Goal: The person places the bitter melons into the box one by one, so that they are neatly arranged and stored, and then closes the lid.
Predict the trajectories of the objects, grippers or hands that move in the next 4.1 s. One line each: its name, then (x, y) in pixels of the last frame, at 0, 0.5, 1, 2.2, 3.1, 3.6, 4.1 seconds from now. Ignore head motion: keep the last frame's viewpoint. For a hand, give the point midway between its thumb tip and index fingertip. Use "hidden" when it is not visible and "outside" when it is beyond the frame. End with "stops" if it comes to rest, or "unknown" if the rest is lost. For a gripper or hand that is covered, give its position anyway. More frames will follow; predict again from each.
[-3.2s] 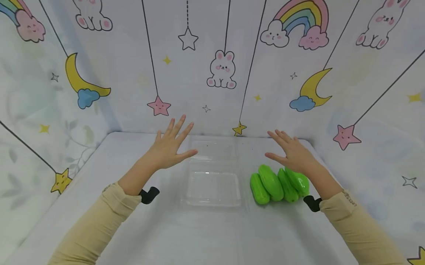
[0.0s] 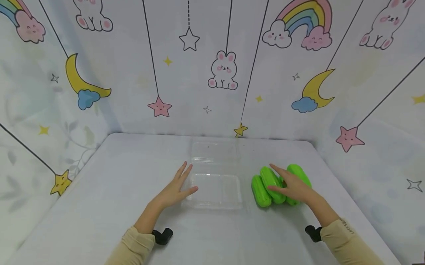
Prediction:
green bitter melon: (272, 185) (272, 185) (273, 185) (251, 176) (229, 179) (218, 184) (209, 187)
right hand: (271, 177) (270, 179) (270, 180) (248, 172) (227, 175) (215, 180) (205, 184)

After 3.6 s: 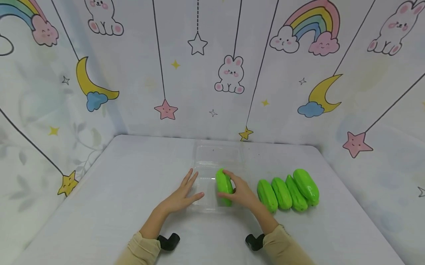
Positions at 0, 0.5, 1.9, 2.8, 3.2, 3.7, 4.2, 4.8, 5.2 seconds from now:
green bitter melon: (224, 187) (215, 190) (201, 189) stops
right hand: (221, 183) (211, 187) (201, 186) (211, 182) (220, 180) (239, 176) (257, 171) (277, 168) (290, 168)

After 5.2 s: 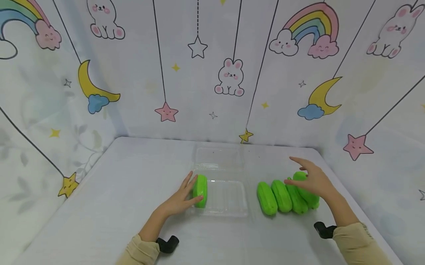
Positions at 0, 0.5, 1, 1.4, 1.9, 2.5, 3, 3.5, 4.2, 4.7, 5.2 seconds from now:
green bitter melon: (306, 188) (306, 188) (306, 188) (305, 188) (305, 188) (303, 183) (293, 178) (279, 180) (264, 183) (254, 185) (244, 186)
right hand: (290, 170) (301, 175) (302, 180) (301, 183) (302, 182) (301, 176) (291, 172) (276, 174) (261, 178) (250, 180) (241, 181)

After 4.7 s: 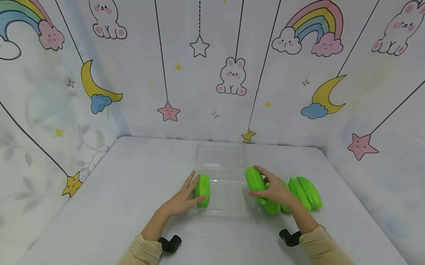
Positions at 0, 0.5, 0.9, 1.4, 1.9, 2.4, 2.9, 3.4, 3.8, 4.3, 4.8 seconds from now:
green bitter melon: (256, 185) (247, 186) (240, 187) (234, 187) (226, 189) (219, 190) stops
right hand: (253, 180) (243, 181) (237, 181) (230, 182) (223, 183) (215, 185) (212, 186) (212, 187) (212, 187) (210, 185) (219, 182)

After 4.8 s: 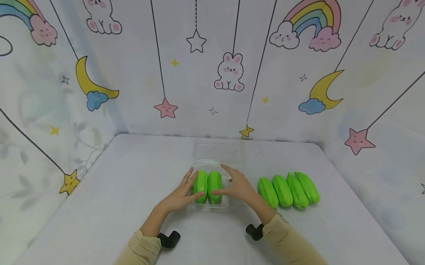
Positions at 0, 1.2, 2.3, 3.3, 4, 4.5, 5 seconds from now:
right hand: (218, 179) (256, 175) (291, 176) (312, 181) (309, 185) stops

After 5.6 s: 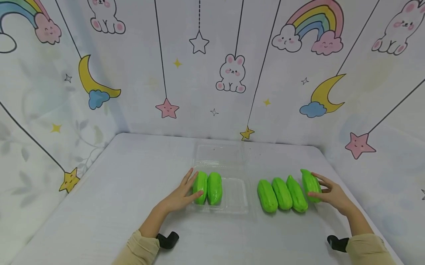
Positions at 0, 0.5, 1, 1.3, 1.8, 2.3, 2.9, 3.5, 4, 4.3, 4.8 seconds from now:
green bitter melon with a stem tip: (311, 186) (304, 181) (292, 180) (286, 179) (274, 177) (261, 175) (247, 177) (239, 181) (232, 185) (230, 187) (229, 191)
right hand: (314, 183) (306, 178) (293, 177) (287, 176) (274, 175) (261, 173) (246, 175) (237, 179) (230, 183) (228, 185) (226, 191)

